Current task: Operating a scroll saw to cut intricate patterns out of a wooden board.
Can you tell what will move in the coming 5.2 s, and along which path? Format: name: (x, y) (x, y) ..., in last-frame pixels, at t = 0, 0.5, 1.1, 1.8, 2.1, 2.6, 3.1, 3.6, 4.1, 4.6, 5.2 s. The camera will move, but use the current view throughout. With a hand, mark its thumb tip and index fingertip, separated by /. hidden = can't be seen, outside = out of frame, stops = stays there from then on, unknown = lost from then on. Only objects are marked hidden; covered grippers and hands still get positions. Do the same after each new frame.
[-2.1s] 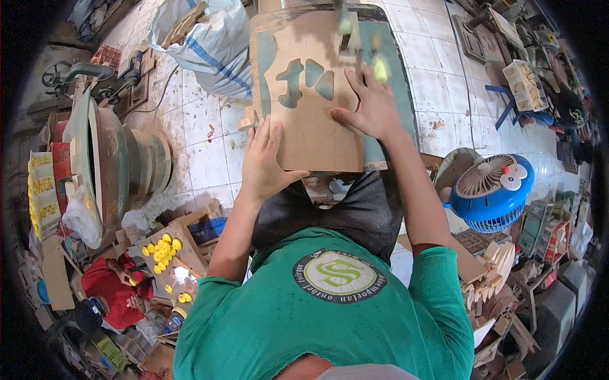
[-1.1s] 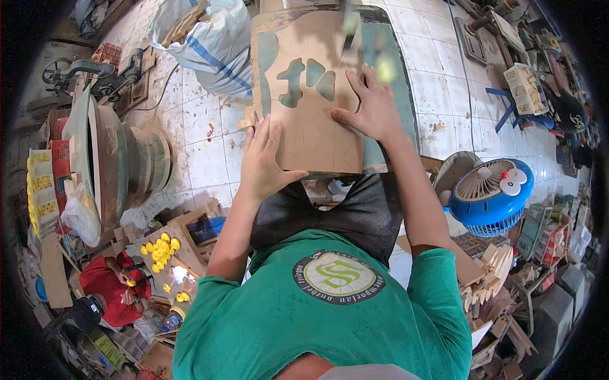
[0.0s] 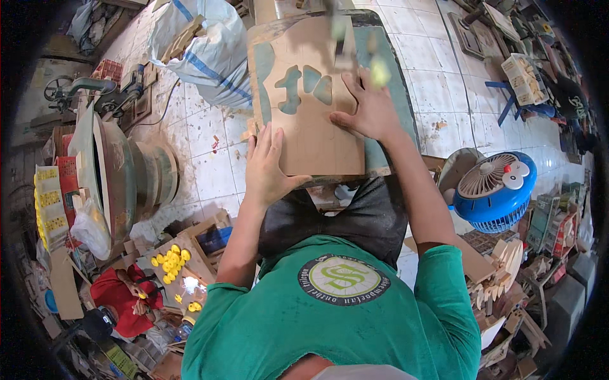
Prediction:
wooden board with cut-out shapes: (312, 97) (314, 95) (313, 89) (316, 79) (316, 79) (324, 74) (331, 69) (343, 75) (344, 79) (348, 79) (353, 81)
left hand: (303, 178)/(279, 128) (306, 178)/(280, 128) (295, 170)/(273, 118) (282, 145)/(251, 112) (304, 144)/(276, 112) (286, 131)/(270, 95) (279, 118)/(266, 86) (299, 101)/(258, 82) (335, 111)/(289, 77) (328, 112)/(293, 73) (325, 108)/(296, 64)
right hand: (333, 118)/(346, 75) (333, 117)/(343, 73) (331, 113)/(342, 72) (326, 132)/(354, 83) (348, 118)/(357, 83) (361, 110)/(357, 82) (355, 112)/(357, 85) (345, 114)/(357, 92) (367, 117)/(374, 89) (365, 139)/(371, 104) (362, 150)/(364, 118)

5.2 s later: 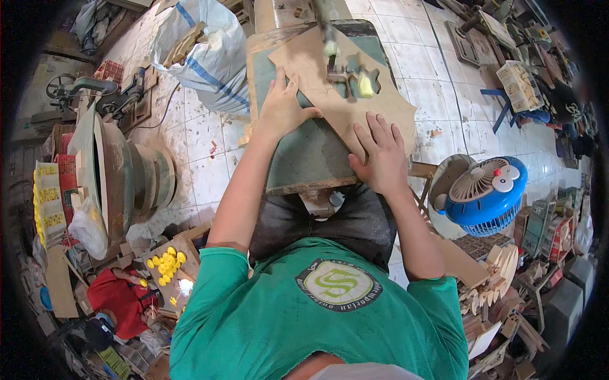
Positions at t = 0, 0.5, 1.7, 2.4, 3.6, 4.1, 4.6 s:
left hand: (320, 115)/(293, 72) (319, 112)/(294, 68) (335, 127)/(303, 83) (335, 124)/(303, 82) (333, 117)/(302, 76) (331, 118)/(305, 71) (332, 118)/(311, 79)
right hand: (355, 157)/(357, 125) (352, 154)/(356, 123) (350, 149)/(355, 119) (349, 146)/(354, 118) (347, 140)/(354, 113) (330, 145)/(344, 117) (357, 126)/(368, 97)

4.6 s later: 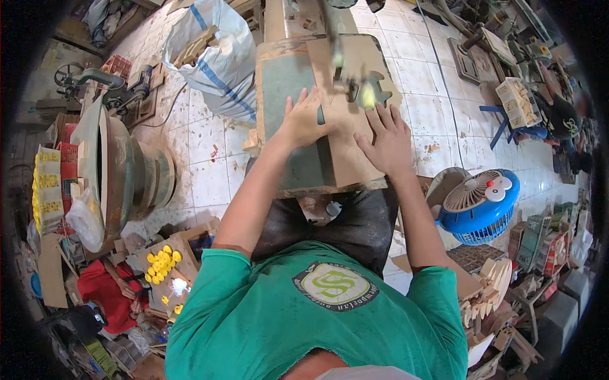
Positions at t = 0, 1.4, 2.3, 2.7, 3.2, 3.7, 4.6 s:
wooden board with cut-out shapes: (356, 104) (357, 113) (350, 118) (347, 121) (345, 120) (344, 119) (344, 115)
left hand: (334, 128)/(316, 90) (309, 184)/(316, 135) (322, 191)/(283, 155) (316, 185)/(281, 149) (312, 183)/(280, 146) (311, 180)/(279, 142) unknown
right hand: (358, 136)/(369, 109) (344, 136)/(353, 111) (340, 137)/(345, 106) (338, 135)/(346, 106) (337, 132)/(345, 104) (338, 130)/(345, 103) (339, 127)/(344, 100)

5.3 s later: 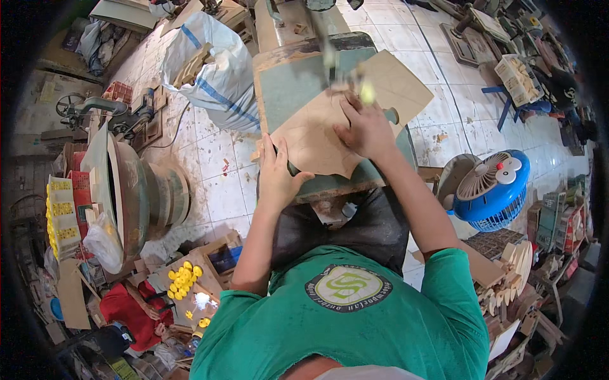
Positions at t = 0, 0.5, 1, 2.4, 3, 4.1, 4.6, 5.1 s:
wooden board with cut-out shapes: (346, 114) (349, 116) (350, 119) (343, 133) (328, 137) (318, 135) (317, 132) (316, 130)
left hand: (310, 175)/(279, 138) (296, 168)/(274, 130) (329, 175)/(302, 142) (283, 145)/(279, 118) (359, 213)/(338, 170) (305, 215)/(305, 173) (314, 215)/(296, 167) (310, 211)/(294, 163)
right hand: (339, 127)/(344, 100) (337, 125)/(346, 103) (346, 124)/(349, 102) (349, 132)/(350, 109) (344, 134)/(350, 113) (343, 147)/(346, 113) (342, 146)/(343, 111) (340, 144)/(343, 109)

